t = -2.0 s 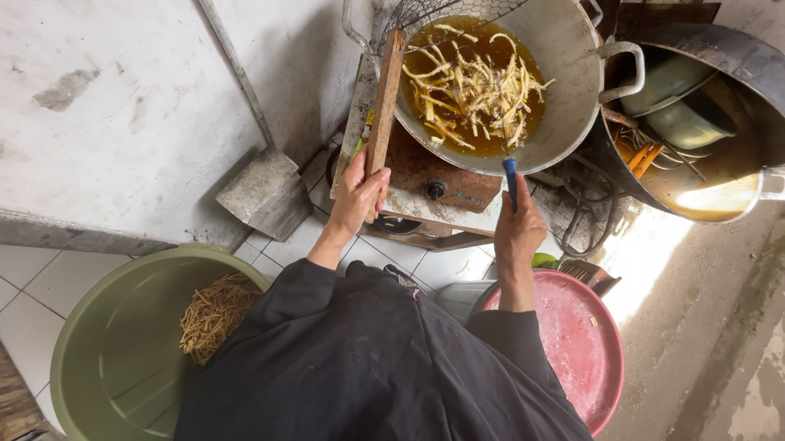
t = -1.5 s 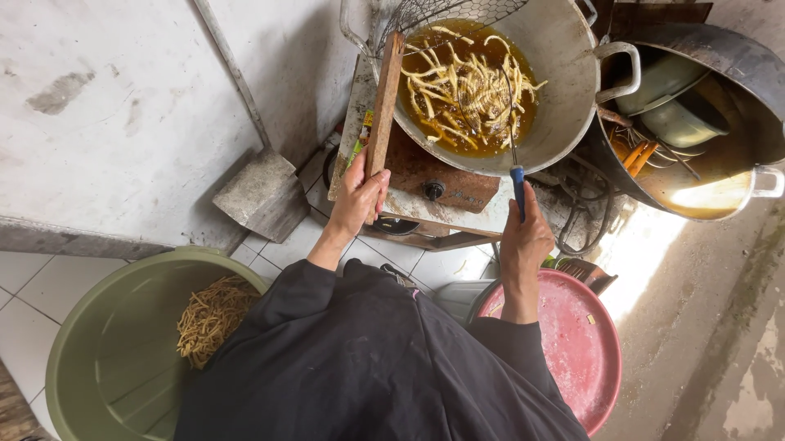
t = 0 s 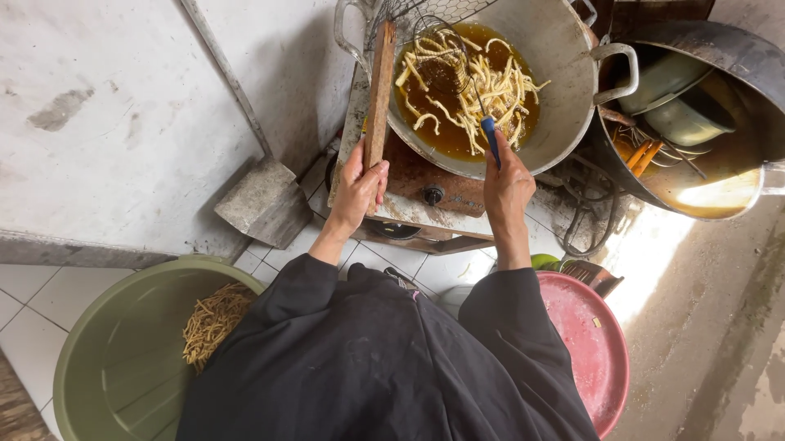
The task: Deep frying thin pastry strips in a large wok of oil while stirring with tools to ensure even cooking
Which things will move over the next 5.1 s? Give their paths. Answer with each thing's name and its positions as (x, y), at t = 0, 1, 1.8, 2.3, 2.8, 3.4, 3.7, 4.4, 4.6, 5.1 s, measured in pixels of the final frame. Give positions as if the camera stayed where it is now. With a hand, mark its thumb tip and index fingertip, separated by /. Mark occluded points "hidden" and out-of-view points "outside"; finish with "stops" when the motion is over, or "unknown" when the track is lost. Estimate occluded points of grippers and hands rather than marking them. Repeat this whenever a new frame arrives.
large wire strainer with wooden handle: (388, 37) (375, 29) (380, 46) (379, 52) (381, 51) (388, 58) (389, 58) (388, 56) (393, 49) (410, 24)
small wire skimmer with blue handle: (475, 93) (463, 96) (474, 132) (465, 130) (473, 140) (478, 155) (479, 157) (505, 136) (556, 121) (580, 107)
left hand: (383, 165)/(378, 140) (379, 162)/(371, 132) (379, 172)/(375, 143) (380, 178)/(375, 149) (379, 176)/(374, 147) (384, 180)/(380, 153) (385, 182)/(382, 155) (385, 178)/(381, 150) (389, 172)/(384, 145) (404, 146)/(395, 121)
right hand: (491, 152)/(498, 133) (485, 140)/(485, 130) (488, 195)/(495, 174) (479, 193)/(486, 171) (494, 203)/(500, 182) (496, 220)/(502, 198) (496, 221)/(502, 199) (519, 197)/(526, 178) (557, 180)/(568, 164) (577, 144)/(589, 134)

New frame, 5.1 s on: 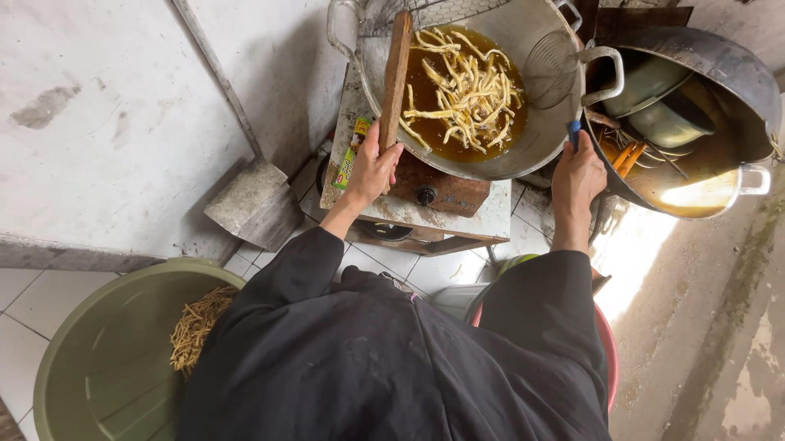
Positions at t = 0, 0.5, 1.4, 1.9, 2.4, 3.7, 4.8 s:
large wire strainer with wooden handle: (404, 25) (420, 54) (424, 74) (428, 78) (414, 81) (401, 76) (395, 61)
small wire skimmer with blue handle: (569, 108) (501, 132) (507, 158) (505, 149) (497, 141) (491, 134) (478, 119)
batch of pale pastry strips: (469, 91) (455, 99) (448, 120) (457, 118) (455, 113) (462, 101) (464, 93)
left hand: (399, 145)/(389, 120) (411, 158)/(404, 138) (396, 207)/(391, 174) (400, 210)/(393, 176) (395, 209)/(388, 177) (391, 204)/(382, 174) (393, 189)/(384, 160)
right hand: (566, 144)/(577, 134) (530, 159)/(533, 148) (531, 231)/(537, 207) (531, 217)/(533, 194) (521, 204)/(522, 183) (506, 192)/(512, 170) (494, 170)/(495, 150)

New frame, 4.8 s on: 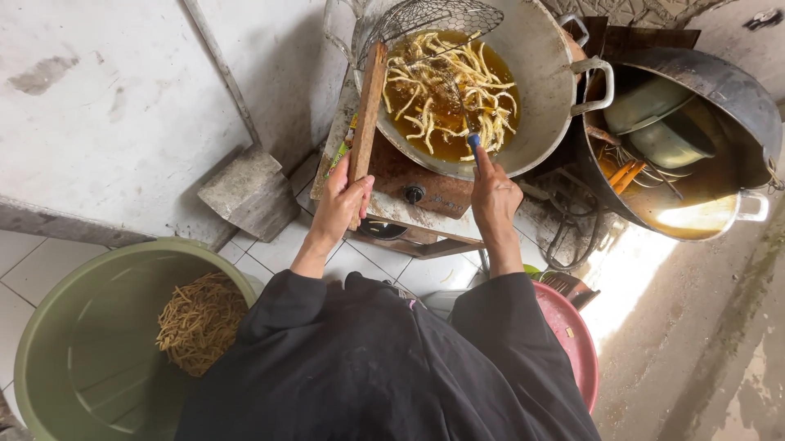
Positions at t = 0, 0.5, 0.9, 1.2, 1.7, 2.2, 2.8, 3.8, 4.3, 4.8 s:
large wire strainer with wooden handle: (379, 51) (381, 50) (383, 47) (383, 50) (382, 51) (378, 45) (378, 50) (376, 34) (385, 20) (384, 16)
small wire skimmer with blue handle: (464, 118) (472, 121) (523, 123) (551, 130) (468, 142) (454, 126) (462, 147) (515, 103) (559, 74) (485, 102)
batch of pale pastry strips: (451, 91) (453, 91) (452, 93) (453, 93) (434, 88) (425, 87) (426, 88) (436, 81) (439, 80) (425, 81)
left hand: (370, 176)/(364, 148) (374, 175)/(368, 147) (377, 174)/(370, 147) (379, 175)/(372, 149) (379, 178)/(370, 150) (376, 174)/(368, 145) (377, 177)/(370, 149) (380, 164)/(370, 137) (390, 145)/(379, 119) (391, 139)/(380, 114)
right hand: (477, 169)/(479, 149) (484, 176)/(488, 156) (530, 180)/(539, 162) (543, 179)/(556, 166) (490, 172)/(492, 163) (459, 193)/(467, 172) (472, 223)/(478, 200) (523, 160)/(533, 139) (568, 113)/(578, 99) (523, 113)/(516, 111)

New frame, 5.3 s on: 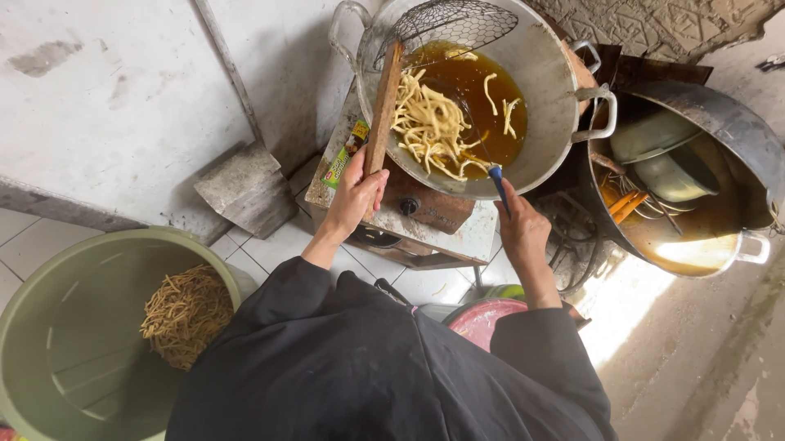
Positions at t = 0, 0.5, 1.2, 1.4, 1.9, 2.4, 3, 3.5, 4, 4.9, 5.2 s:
large wire strainer with wooden handle: (396, 50) (402, 70) (401, 87) (401, 87) (398, 82) (392, 80) (393, 81) (394, 84) (396, 85) (397, 92) (395, 94)
small wire skimmer with blue handle: (475, 154) (486, 176) (487, 180) (505, 173) (503, 166) (489, 170) (489, 173) (505, 179) (505, 178) (482, 178) (478, 178)
batch of pale pastry strips: (432, 120) (437, 143) (446, 139) (445, 137) (450, 132) (456, 127) (462, 122) (463, 119) (464, 119) (461, 122) (458, 122)
left hand: (386, 170)/(380, 143) (382, 192)/(379, 164) (380, 206)/(378, 177) (379, 207)/(377, 179) (379, 204)/(376, 176) (376, 200)/(373, 172) (374, 202)/(371, 173) (373, 202)/(371, 174) (374, 203)/(372, 175) (369, 209)/(369, 181) (366, 213)/(365, 185)
right hand: (497, 204)/(502, 181) (498, 243)/(504, 220) (504, 245)/(511, 223) (515, 240)/(522, 219) (510, 235)/(518, 212) (506, 235)/(511, 211) (509, 234)/(516, 214) (525, 243)/(532, 222) (532, 241)/(538, 222) (511, 242)/(518, 220) (506, 241)/(512, 220)

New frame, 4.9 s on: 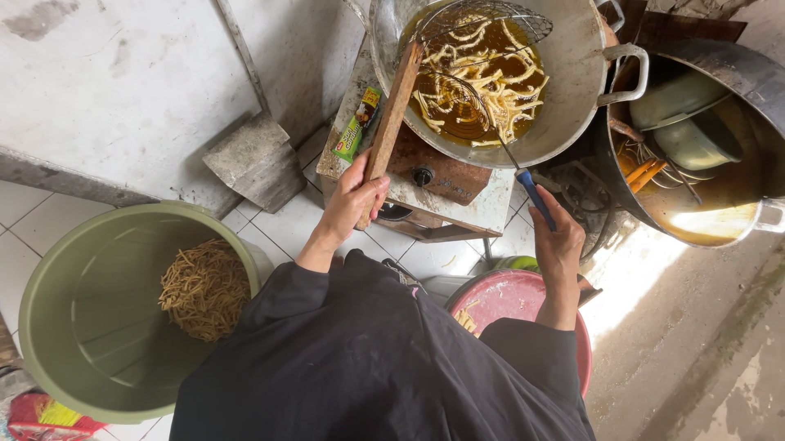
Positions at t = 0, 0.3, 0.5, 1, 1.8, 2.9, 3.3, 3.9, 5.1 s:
large wire strainer with wooden handle: (415, 50) (412, 53) (409, 53) (418, 45) (400, 5) outside (410, 16) (447, 54) (432, 50)
small wire skimmer with blue handle: (502, 143) (498, 144) (498, 143) (522, 140) (544, 75) (493, 73) (558, 97) (543, 93) (521, 118)
left hand: (386, 178)/(384, 148) (382, 182)/(381, 153) (380, 182)/(378, 153) (384, 182)/(384, 151) (386, 153)/(379, 120) (385, 147)/(381, 117) (397, 124)/(401, 112) (408, 130)/(431, 119) (393, 136)/(418, 117)
right hand: (532, 210)/(539, 188) (525, 210)/(533, 188) (526, 210)/(532, 187) (541, 207)/(551, 185) (547, 119)/(552, 110) (533, 91)/(527, 90) (586, 139)/(587, 130) (537, 172)/(551, 149) (534, 188)/(541, 164)

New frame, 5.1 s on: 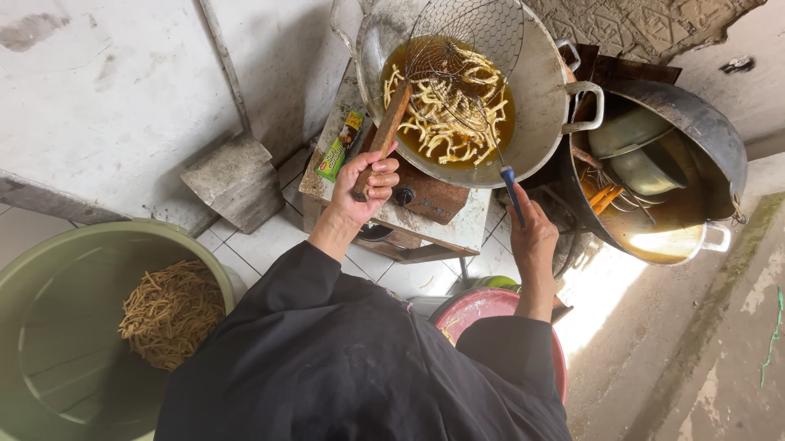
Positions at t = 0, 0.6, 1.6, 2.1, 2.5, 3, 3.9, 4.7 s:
large wire strainer with wooden handle: (415, 80) (417, 80) (411, 83) (403, 83) (404, 83) (403, 90) (395, 84) (395, 81)
small wire skimmer with blue handle: (495, 143) (501, 131) (501, 139) (472, 123) (492, 130) (467, 114) (482, 131) (465, 126)
right hand: (509, 208)/(514, 185) (509, 200)/(516, 181) (509, 200)/(515, 187) (481, 189)/(488, 171) (494, 191)/(504, 176) (472, 177)/(480, 160) (484, 196)/(492, 180) (463, 187)/(473, 175)

